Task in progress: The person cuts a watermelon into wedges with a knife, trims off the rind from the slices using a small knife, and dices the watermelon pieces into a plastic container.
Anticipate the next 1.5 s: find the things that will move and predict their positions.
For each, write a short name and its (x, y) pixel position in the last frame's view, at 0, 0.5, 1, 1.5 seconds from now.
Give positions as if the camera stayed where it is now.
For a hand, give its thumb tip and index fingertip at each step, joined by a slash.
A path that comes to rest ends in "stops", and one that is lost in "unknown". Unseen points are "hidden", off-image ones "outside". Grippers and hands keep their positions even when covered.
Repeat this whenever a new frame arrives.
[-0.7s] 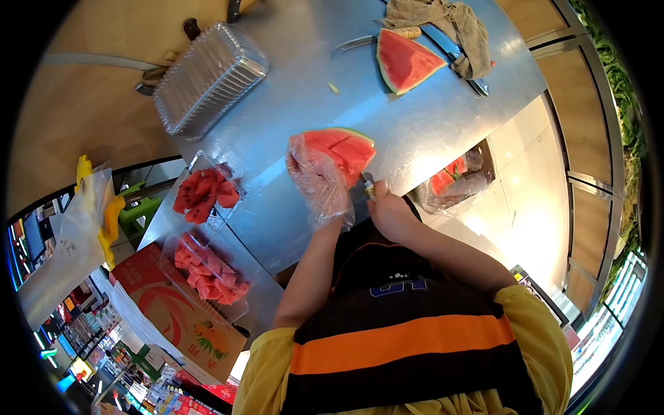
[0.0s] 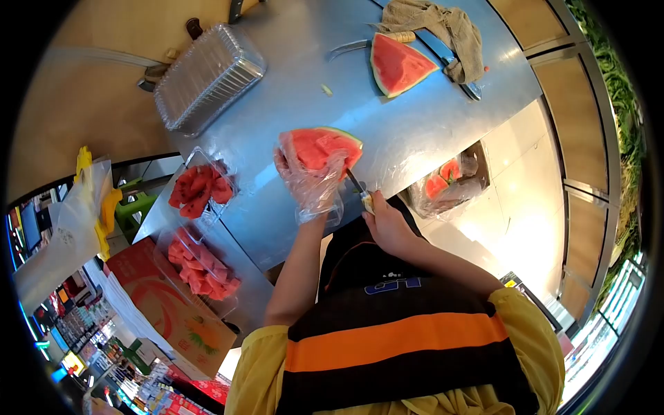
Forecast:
scored watermelon wedge: (325, 151) (316, 155) (319, 155) (306, 172)
small curved knife with pale handle: (360, 190) (400, 205) (324, 107) (309, 126)
left hand: (342, 157)/(290, 134) (319, 163)/(272, 150) (319, 190)/(313, 176) (313, 199)/(301, 188)
right hand: (364, 214)/(373, 197) (417, 239)/(423, 224) (332, 122)/(325, 123) (319, 140)/(307, 141)

